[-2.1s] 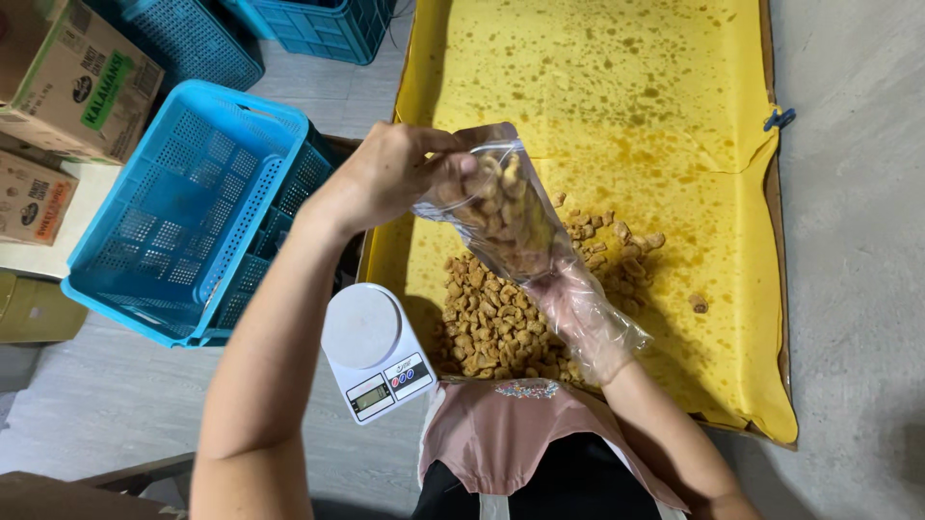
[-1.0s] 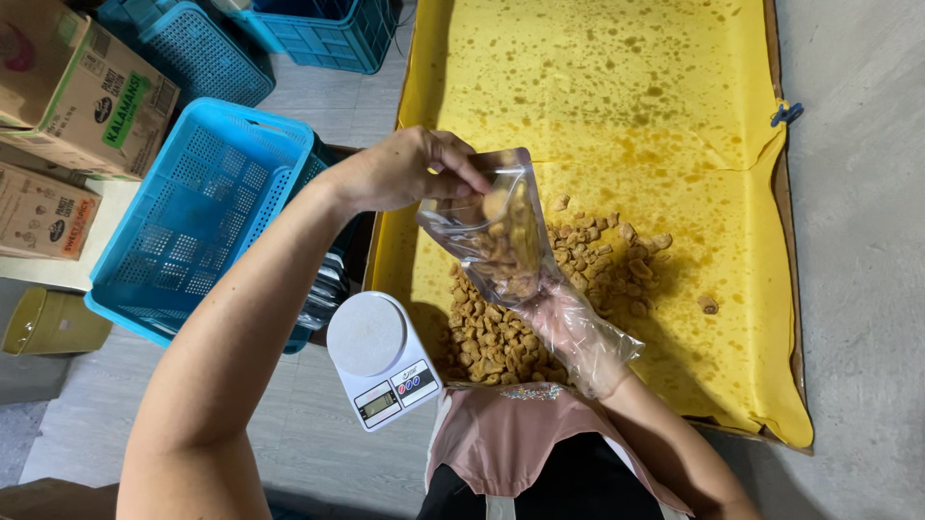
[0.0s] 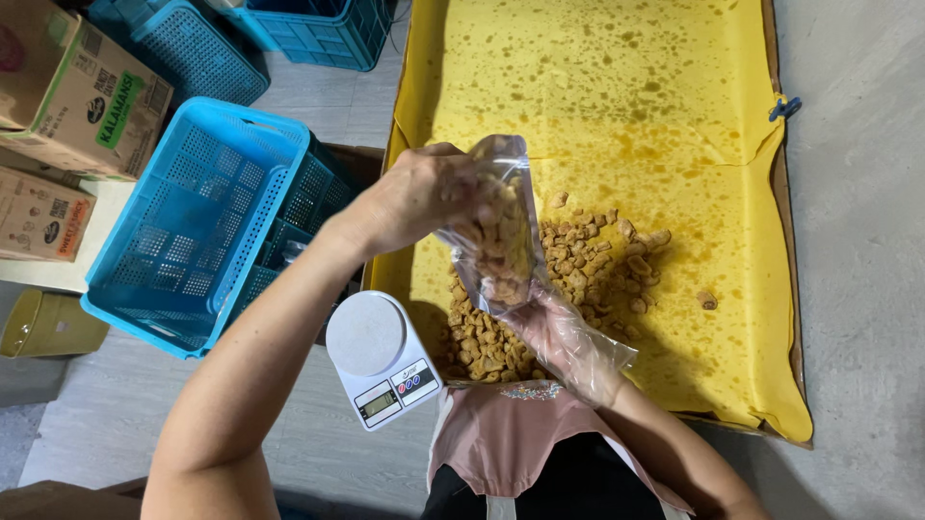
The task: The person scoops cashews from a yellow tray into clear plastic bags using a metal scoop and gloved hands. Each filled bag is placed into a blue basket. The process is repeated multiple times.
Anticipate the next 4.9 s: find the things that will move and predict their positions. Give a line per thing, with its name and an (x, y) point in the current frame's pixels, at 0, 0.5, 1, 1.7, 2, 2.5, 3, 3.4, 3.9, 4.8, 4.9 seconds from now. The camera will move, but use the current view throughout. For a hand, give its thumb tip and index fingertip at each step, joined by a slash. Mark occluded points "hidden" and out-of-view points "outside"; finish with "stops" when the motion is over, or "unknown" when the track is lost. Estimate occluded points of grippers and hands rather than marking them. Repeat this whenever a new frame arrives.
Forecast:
clear plastic cashew pouch: (496, 231) (489, 356) (495, 366) (503, 368) (508, 364) (502, 364) (505, 366) (501, 359) (503, 355) (146, 308) (106, 272)
left hand: (482, 210)/(483, 189) (486, 277)/(482, 290) (481, 324)/(518, 292) (482, 294)/(496, 292) (498, 314)/(485, 301) (491, 310)/(508, 298) (498, 287)/(489, 291) (503, 276)/(507, 260) (485, 297)/(470, 293) (130, 339)/(134, 294) (115, 304)/(106, 264)
right hand: (535, 292)/(511, 271) (536, 296)/(502, 262) (546, 311)/(514, 261) (577, 314)/(515, 268) (510, 299)/(513, 291) (559, 263)/(518, 269) (506, 290)/(501, 282) (533, 280)/(523, 273) (535, 282)/(532, 287) (297, 229)/(289, 232) (282, 222)/(282, 220)

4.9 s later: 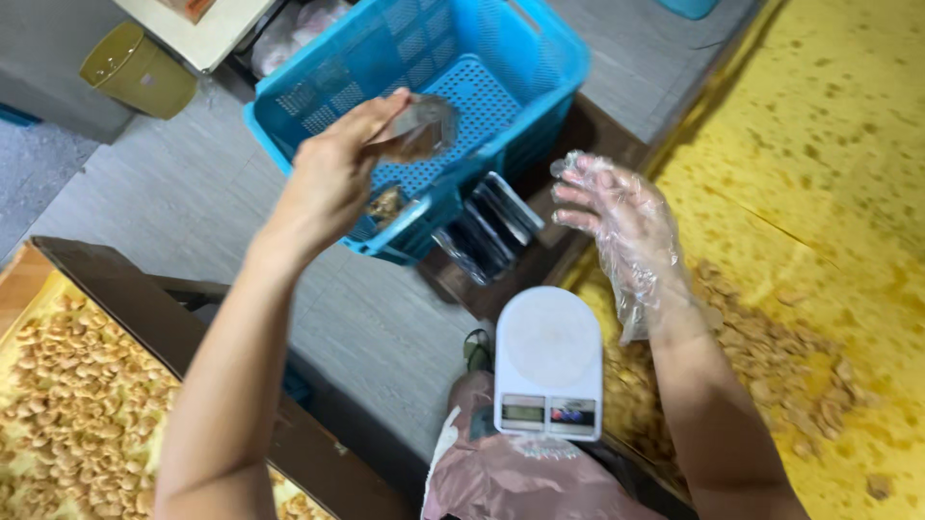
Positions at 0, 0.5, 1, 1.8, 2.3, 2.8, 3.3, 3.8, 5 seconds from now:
clear plastic cashew pouch: (416, 130) (445, 186) (424, 176) stops
clear plastic cashew pouch: hidden hidden hidden (477, 247) (628, 288) (785, 460) (791, 351) (840, 383) (830, 378)
left hand: (376, 153)/(398, 106) (428, 189)/(444, 162) (440, 201)/(437, 208) (476, 242)/(474, 251) (657, 314)/(678, 296) (821, 461)/(795, 470) (746, 355)/(781, 330) (793, 392)/(780, 389) (749, 377)/(794, 337)
right hand: (601, 186)/(580, 171) (529, 191)/(519, 187) (573, 206)/(558, 204) (638, 334)/(624, 321) (752, 383)/(790, 354) (813, 415)/(847, 365) (910, 436)/(892, 413) (901, 431)/(861, 408) (868, 410)/(900, 399)

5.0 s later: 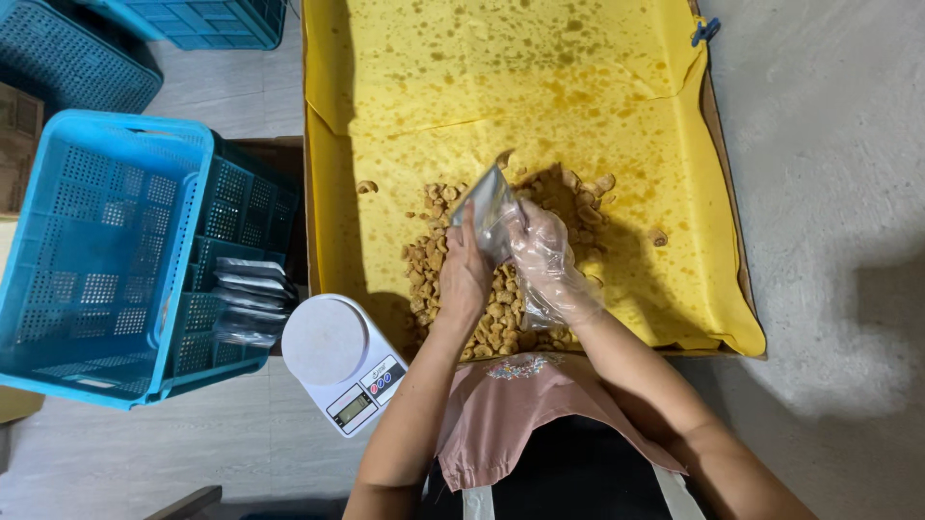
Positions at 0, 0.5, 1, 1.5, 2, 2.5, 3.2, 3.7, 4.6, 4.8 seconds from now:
clear plastic cashew pouch: (488, 214) (483, 230) (478, 229) (491, 226) (480, 228) (495, 237) (264, 231) (262, 224) (332, 237) (347, 244)
left hand: (471, 254)/(460, 204) (410, 236)/(401, 216) (422, 222)/(411, 211) (410, 222)/(404, 212) (423, 217)/(412, 223) (405, 228)/(417, 236) (252, 268)/(251, 223) (241, 260)/(233, 217) (306, 264)/(305, 224) (320, 267)/(322, 228)
right hand: (499, 220)/(516, 192) (576, 196)/(519, 219) (567, 232)/(528, 227) (557, 242)/(543, 230) (571, 240)/(527, 240) (564, 233)/(566, 212) (357, 184)/(355, 164) (379, 283)/(390, 259) (438, 327)/(414, 325) (485, 339)/(469, 319)

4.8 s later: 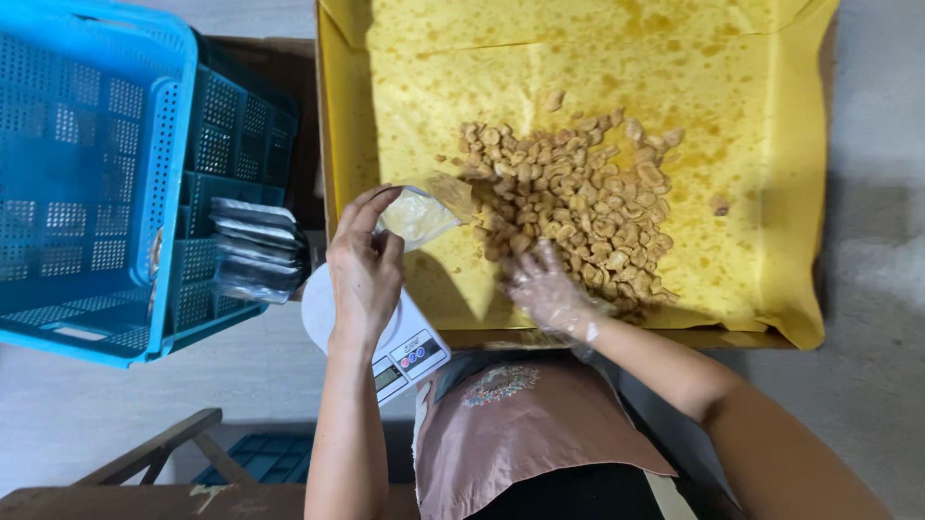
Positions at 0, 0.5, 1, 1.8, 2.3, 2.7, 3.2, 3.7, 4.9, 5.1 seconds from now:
clear plastic cashew pouch: (425, 212) (481, 227) (500, 234) (643, 241) (646, 243) (594, 237) (554, 246) (573, 239) (635, 228) (640, 232)
left hand: (390, 238)/(397, 191) (446, 253)/(461, 205) (476, 260)/(493, 206) (646, 264)/(651, 209) (652, 257)/(643, 205) (575, 256)/(589, 207) (533, 265)/(539, 214) (551, 268)/(554, 207) (622, 249)/(636, 198) (626, 253)/(638, 203)
right hand: (531, 303)/(515, 279) (558, 285)/(551, 251) (563, 281)/(564, 272) (761, 245)/(765, 201) (701, 284)/(697, 238) (703, 286)/(717, 250) (610, 300)/(630, 258) (606, 312)/(608, 287) (800, 151)/(750, 145) (773, 173)/(724, 159)

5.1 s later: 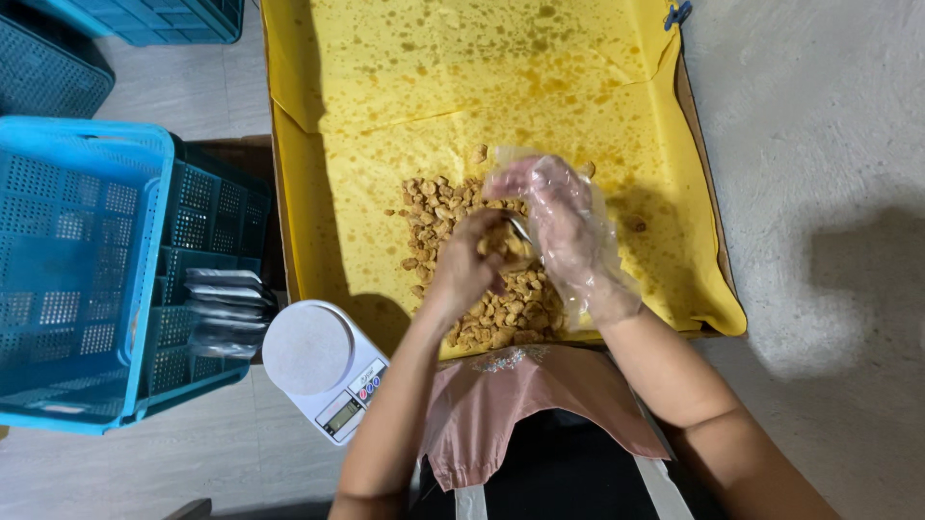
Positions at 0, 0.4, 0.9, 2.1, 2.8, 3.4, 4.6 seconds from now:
clear plastic cashew pouch: (509, 241) (460, 262) (450, 275) (483, 244) (492, 251) (483, 261) (451, 259)
left hand: (499, 260)/(503, 219) (440, 280)/(445, 237) (424, 299)/(427, 256) (479, 270)/(470, 220) (483, 270)/(481, 228) (457, 280)/(462, 238) (435, 281)/(440, 234)
right hand: (541, 168)/(518, 166) (556, 295)/(565, 278) (541, 336)/(544, 291) (533, 233)/(516, 218) (562, 178)/(547, 169) (614, 284)/(609, 261) (555, 203)/(541, 163)

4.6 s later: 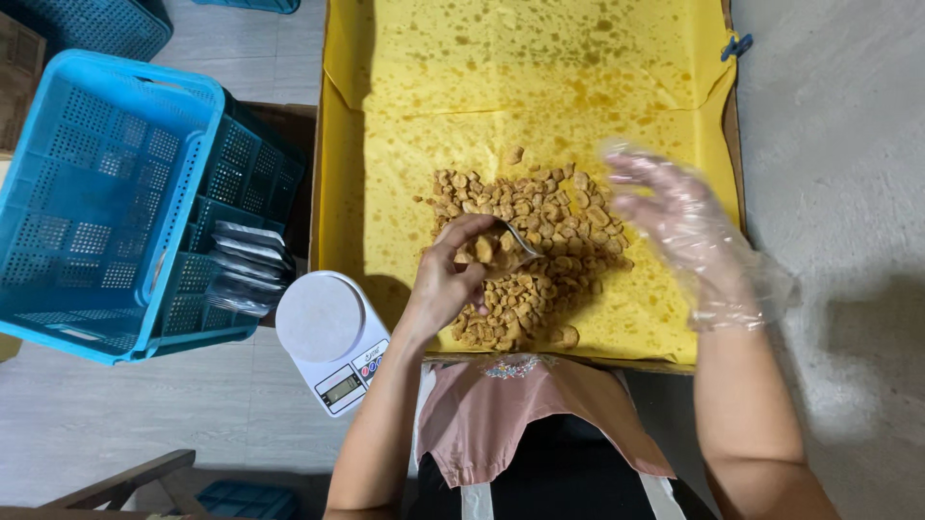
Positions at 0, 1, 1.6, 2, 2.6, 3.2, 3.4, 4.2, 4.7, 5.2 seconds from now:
clear plastic cashew pouch: (499, 250) (270, 320) (183, 363) (171, 355) (215, 332) (369, 151) (430, 132) (450, 88) (476, 143) (514, 162)
left hand: (479, 268)/(492, 223) (241, 374)/(241, 319) (174, 408)/(157, 361) (78, 413)/(101, 410) (215, 362)/(190, 352) (296, 111)/(291, 132) (378, 115)/(355, 124) (475, 154)/(331, 42) (407, 95)/(389, 36) (517, 120)/(508, 100)
right hand: (614, 212)/(608, 170) (434, 237)/(430, 220) (345, 235)/(338, 209) (401, 243)/(394, 215) (432, 261)/(430, 238) (444, 202)/(422, 193) (492, 193)/(466, 199) (505, 196)/(497, 170) (528, 225)/(515, 207) (537, 225)/(523, 197)

